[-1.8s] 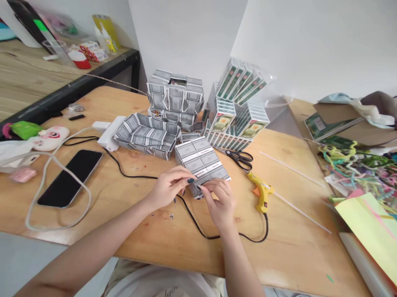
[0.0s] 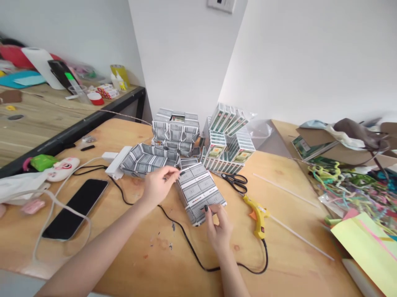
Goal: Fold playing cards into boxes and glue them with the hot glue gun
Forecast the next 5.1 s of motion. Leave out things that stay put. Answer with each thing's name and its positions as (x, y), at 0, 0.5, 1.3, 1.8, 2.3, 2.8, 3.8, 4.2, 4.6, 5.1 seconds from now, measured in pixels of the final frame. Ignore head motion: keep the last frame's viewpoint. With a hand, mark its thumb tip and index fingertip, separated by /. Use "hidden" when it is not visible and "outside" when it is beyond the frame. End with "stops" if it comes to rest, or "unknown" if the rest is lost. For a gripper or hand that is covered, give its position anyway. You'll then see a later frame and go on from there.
gray patterned playing-card box: (201, 192) (199, 192) (197, 202) (188, 210) (190, 204) (193, 198) (177, 207) (175, 210) stops
left hand: (178, 174)/(178, 175) (174, 140)/(176, 143) (180, 195)/(185, 165) (170, 187)/(177, 173) (172, 184)/(183, 168) (192, 194)/(192, 195) (178, 204)/(181, 210) (175, 207)/(179, 214) (175, 209)/(178, 215) (173, 210)/(174, 217)
right hand: (210, 211)/(205, 215) (211, 220)/(215, 207) (237, 219)/(215, 207) (213, 222)/(213, 196) (210, 223)/(208, 199) (213, 210)/(212, 197) (207, 182)/(207, 183) (212, 182)/(211, 185) (217, 185)/(217, 184) (217, 182)/(217, 186)

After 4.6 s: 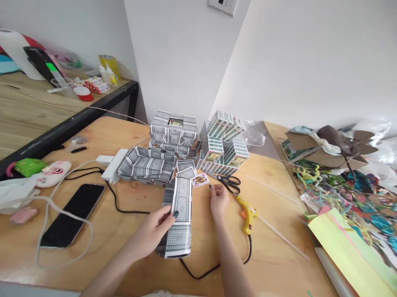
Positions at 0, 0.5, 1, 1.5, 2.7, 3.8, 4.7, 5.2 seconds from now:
gray patterned playing-card box: (177, 217) (177, 217) (176, 216) (177, 217) (182, 212) (196, 202) (194, 202) (192, 201)
queen playing card: (200, 180) (200, 180) (200, 180) (200, 180) (200, 176) (225, 199) (200, 179) (199, 177)
left hand: (177, 215)/(180, 220) (175, 216)/(176, 222) (175, 217)/(175, 224) (177, 217)/(178, 223) (192, 244)/(189, 205) (183, 215)/(187, 197) (184, 214)/(188, 195) (182, 214)/(187, 187)
right hand: (213, 187)/(213, 186) (214, 184)/(214, 188) (211, 189)/(211, 192) (206, 186)/(204, 189) (200, 194)/(197, 180) (228, 190)/(228, 192) (203, 178)/(208, 177) (205, 175)/(210, 176)

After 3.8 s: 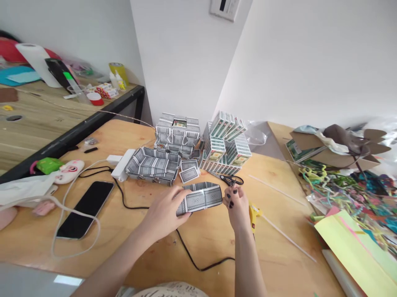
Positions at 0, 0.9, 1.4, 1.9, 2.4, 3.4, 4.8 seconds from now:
queen playing card: (226, 196) (202, 176) (201, 174) (203, 173) (199, 178) (198, 181) (195, 182)
left hand: (185, 210)/(190, 193) (187, 209)/(190, 191) (185, 209)/(190, 184) (185, 208)/(189, 180) (185, 209)/(191, 178) (185, 210)/(189, 183) (187, 197)/(191, 188)
right hand: (229, 187)/(230, 189) (205, 175)/(210, 174) (207, 173)/(212, 174) (207, 172)/(210, 172) (203, 176)/(204, 176) (205, 178)/(205, 183) (201, 178)/(201, 180)

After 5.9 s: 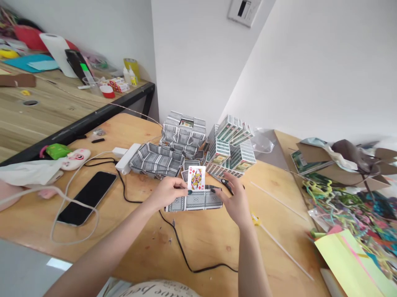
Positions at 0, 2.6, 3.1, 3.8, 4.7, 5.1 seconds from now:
queen playing card: (197, 178) (198, 195) (199, 197) (198, 195) (193, 195) (192, 194)
left hand: (189, 192)/(189, 193) (195, 194)/(194, 196) (194, 191)/(191, 197) (192, 186)/(185, 196) (194, 200)/(186, 204) (188, 191)/(188, 192)
right hand: (217, 189)/(223, 175) (195, 192)/(206, 177) (211, 190)/(206, 191) (201, 191)/(205, 201) (200, 190)/(202, 201) (212, 193)/(213, 187)

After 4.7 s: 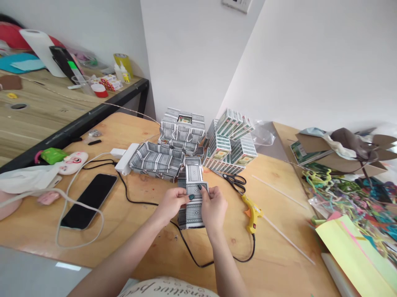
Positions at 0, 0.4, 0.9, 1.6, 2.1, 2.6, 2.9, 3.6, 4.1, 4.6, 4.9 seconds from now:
gray patterned playing-card box: (192, 196) (192, 194) (209, 198) (209, 202) (210, 203) (211, 205) (209, 205) (210, 208) (208, 208) (206, 208) (198, 208)
queen playing card: (197, 192) (195, 191) (194, 190) (188, 190) (191, 193) (191, 196) (188, 197) (191, 199) (188, 200) hidden hidden
left hand: (197, 198)/(189, 202) (192, 189)/(191, 190) (195, 196)/(196, 182) (192, 195)/(195, 181) (192, 199)/(196, 181) (191, 202)/(191, 192) (191, 203)/(191, 192) (195, 206)/(203, 199) (190, 205)/(191, 211) (186, 202)/(188, 211) (185, 192)/(187, 199)
right hand: (203, 187)/(205, 197) (215, 189)/(216, 183) (222, 191)/(218, 189) (223, 194)/(222, 191) (222, 194)/(222, 191) (222, 195)/(221, 192) (220, 195)/(220, 192) (218, 197)/(218, 192) (214, 196)/(213, 194) (212, 195)/(212, 194) (208, 204)/(208, 209)

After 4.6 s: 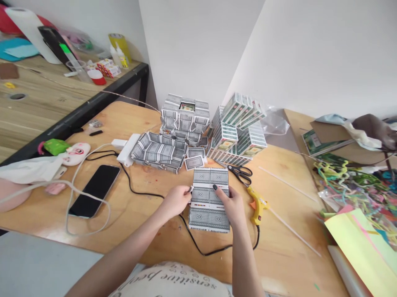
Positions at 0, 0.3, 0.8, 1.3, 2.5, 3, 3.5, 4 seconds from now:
gray patterned playing-card box: (210, 200) (201, 200) (204, 204) stops
left hand: (189, 194)/(191, 202) (187, 184)/(190, 191) (203, 184)/(204, 190) (203, 180)/(206, 185) (202, 180)/(200, 185) (201, 181)/(197, 184) (204, 180)/(201, 184) (202, 178)/(201, 183)
right hand: (216, 187)/(216, 186) (211, 196)/(211, 201) (218, 191)/(214, 191) (212, 180)/(209, 182) (211, 181)/(209, 185) (209, 181)/(206, 182) stops

